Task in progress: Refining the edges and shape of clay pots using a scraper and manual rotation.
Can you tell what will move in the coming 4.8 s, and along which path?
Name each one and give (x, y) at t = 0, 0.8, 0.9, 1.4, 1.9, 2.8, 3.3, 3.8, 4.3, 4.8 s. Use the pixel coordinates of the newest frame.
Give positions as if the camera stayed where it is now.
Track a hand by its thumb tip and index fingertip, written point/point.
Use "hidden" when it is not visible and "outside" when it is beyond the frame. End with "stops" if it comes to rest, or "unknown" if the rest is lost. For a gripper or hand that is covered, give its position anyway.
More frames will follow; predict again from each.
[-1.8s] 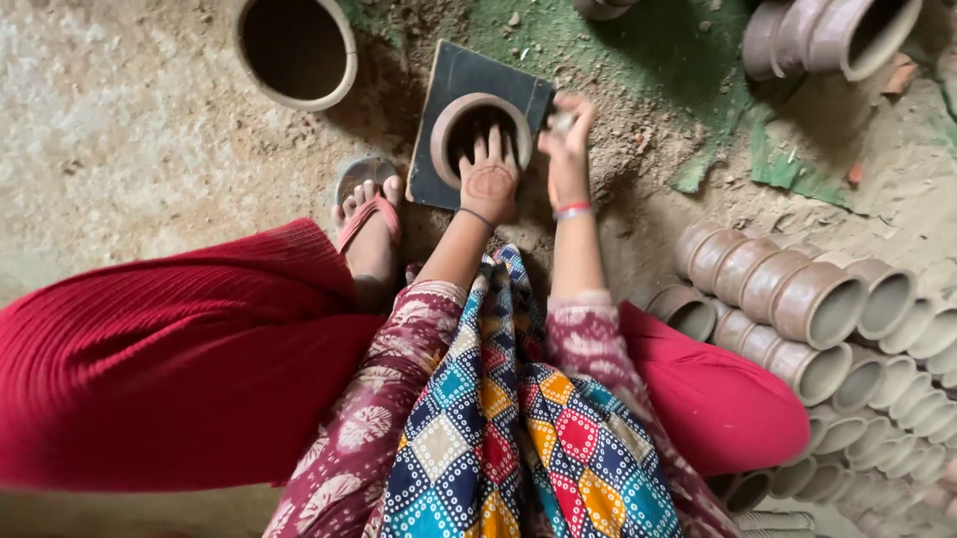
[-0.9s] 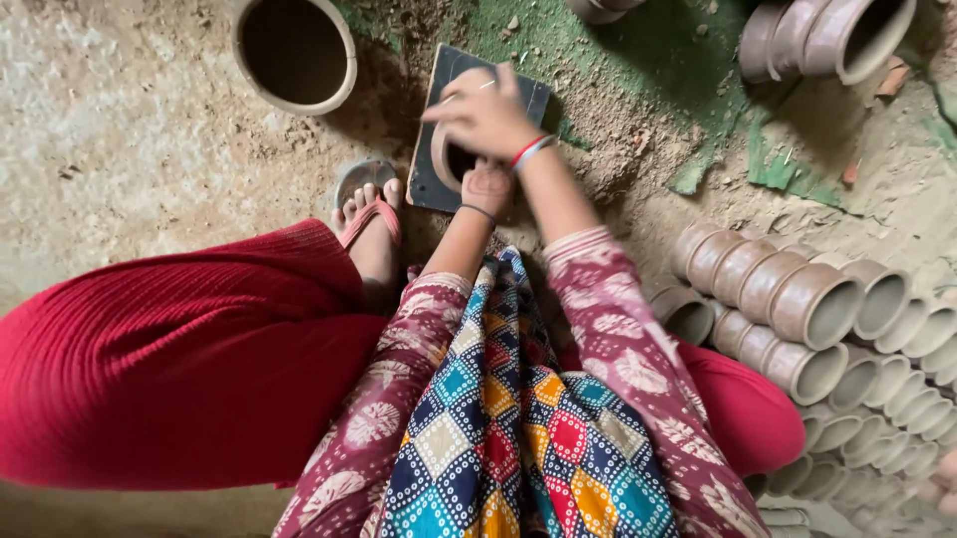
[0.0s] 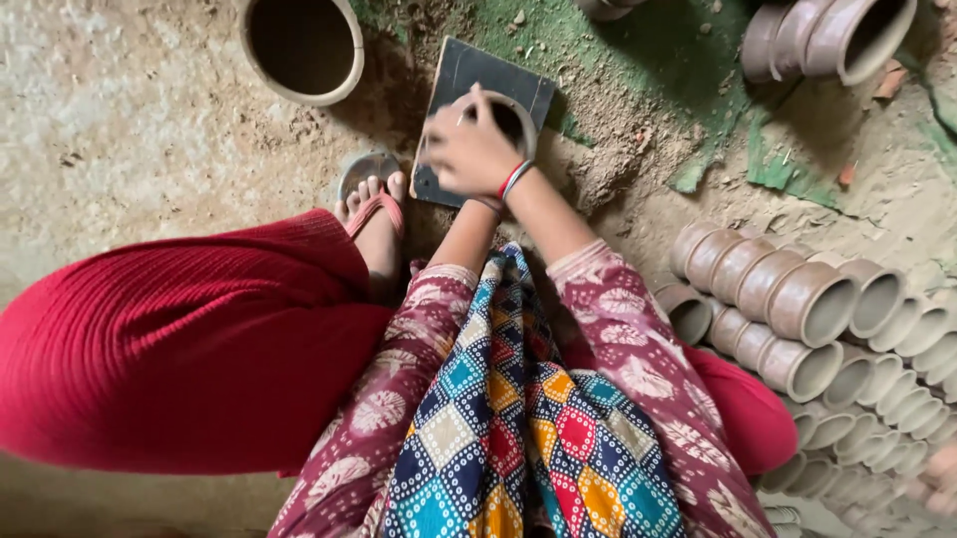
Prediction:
small round clay pot: (490, 134) (493, 141) (495, 155) (482, 159) (482, 160) (489, 157) (491, 145) (468, 106) (474, 125) (476, 136)
small ring-shaped scraper: (552, 158) (557, 157) (559, 161) (531, 195) (537, 184) (548, 163) (555, 183) (531, 155) (538, 155) (516, 89)
left hand: (508, 149)/(490, 134) (512, 194)/(510, 165) (509, 197)/(501, 178) (520, 193)/(508, 155) (505, 204)/(510, 163) (512, 199)/(514, 160) (515, 176)/(514, 170) (478, 165)/(482, 143) (487, 189)/(490, 171) (487, 198)/(492, 185)
right hand: (440, 160)/(423, 147) (560, 159)/(556, 137) (562, 167)/(558, 144) (535, 193)/(525, 176) (486, 123)/(481, 106) (530, 179)/(536, 137) (554, 183)/(561, 154) (526, 146)/(524, 138) (522, 156)/(537, 135) (502, 87)/(526, 57)

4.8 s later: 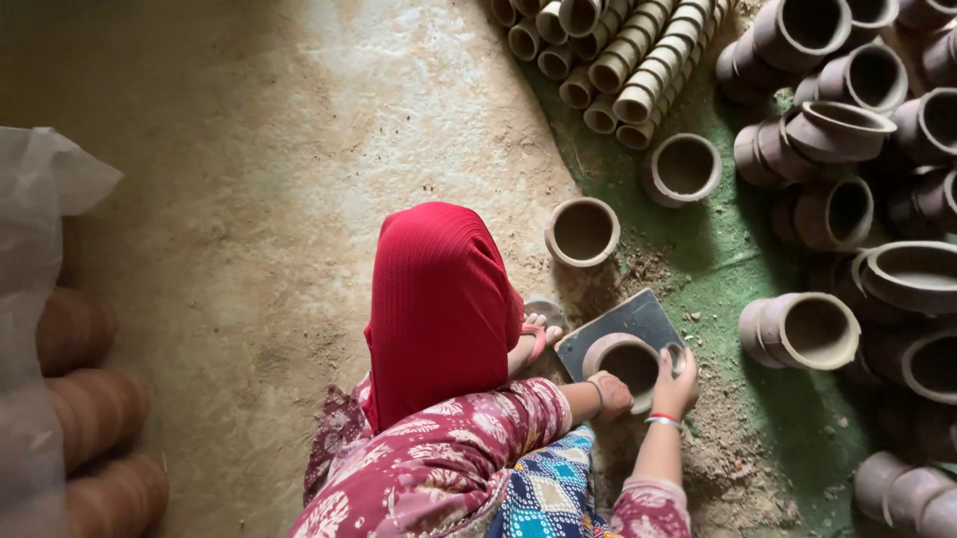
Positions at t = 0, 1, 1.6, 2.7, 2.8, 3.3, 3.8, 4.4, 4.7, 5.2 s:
small round clay pot: (622, 372) (615, 362) (603, 356) (617, 381) (623, 383) (621, 382) (617, 382) (615, 391) (614, 387) (624, 376)
small ring-shaped scraper: (673, 359) (659, 352) (644, 337) (652, 436) (684, 425) (651, 356) (635, 349) (645, 361) (700, 446) (740, 508)
left hand: (602, 416)/(610, 412) (596, 410)/(605, 407) (602, 392)/(598, 396) (612, 320)/(628, 332) (625, 348)/(633, 345) (606, 361)/(628, 343) (599, 358)/(622, 341) (603, 368)/(617, 350) (617, 371)/(633, 342) (626, 446)/(642, 445)
right hand: (666, 350)/(688, 347) (667, 353)/(669, 340) (651, 333)/(643, 319) (651, 430)/(651, 429) (695, 419)/(689, 416) (662, 357)/(648, 342) (647, 351)/(632, 340) (653, 365)/(639, 355) (705, 448)/(706, 428) (767, 523)/(769, 504)

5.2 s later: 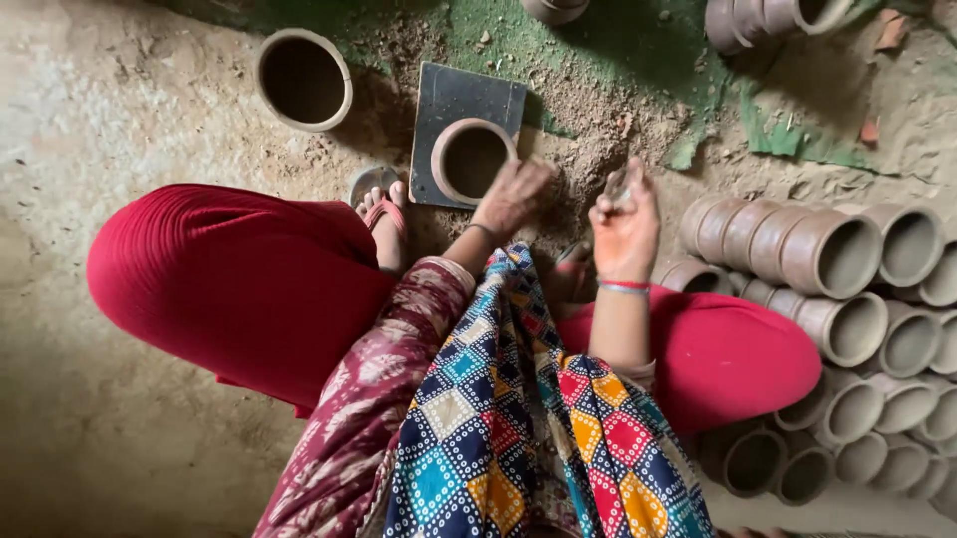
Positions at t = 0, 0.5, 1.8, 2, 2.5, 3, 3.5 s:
small round clay pot: (473, 161) (500, 167) (567, 228) (588, 232) (582, 241) (579, 243) (575, 240)
small ring-shaped scraper: (619, 187) (596, 193) hidden hidden (608, 296) (603, 295) (597, 293)
left hand: (522, 215)/(534, 200) (496, 148)/(489, 151) (552, 218)/(564, 215) (551, 235)/(561, 221) (559, 249)/(576, 255) (563, 255)/(579, 263) (552, 251)/(569, 255)
right hand: (643, 180)/(637, 161) (607, 200)/(601, 178) (586, 420)/(609, 399) (590, 370)/(619, 336) (582, 321)/(620, 252) (571, 315)/(611, 253) (573, 299)/(611, 261)

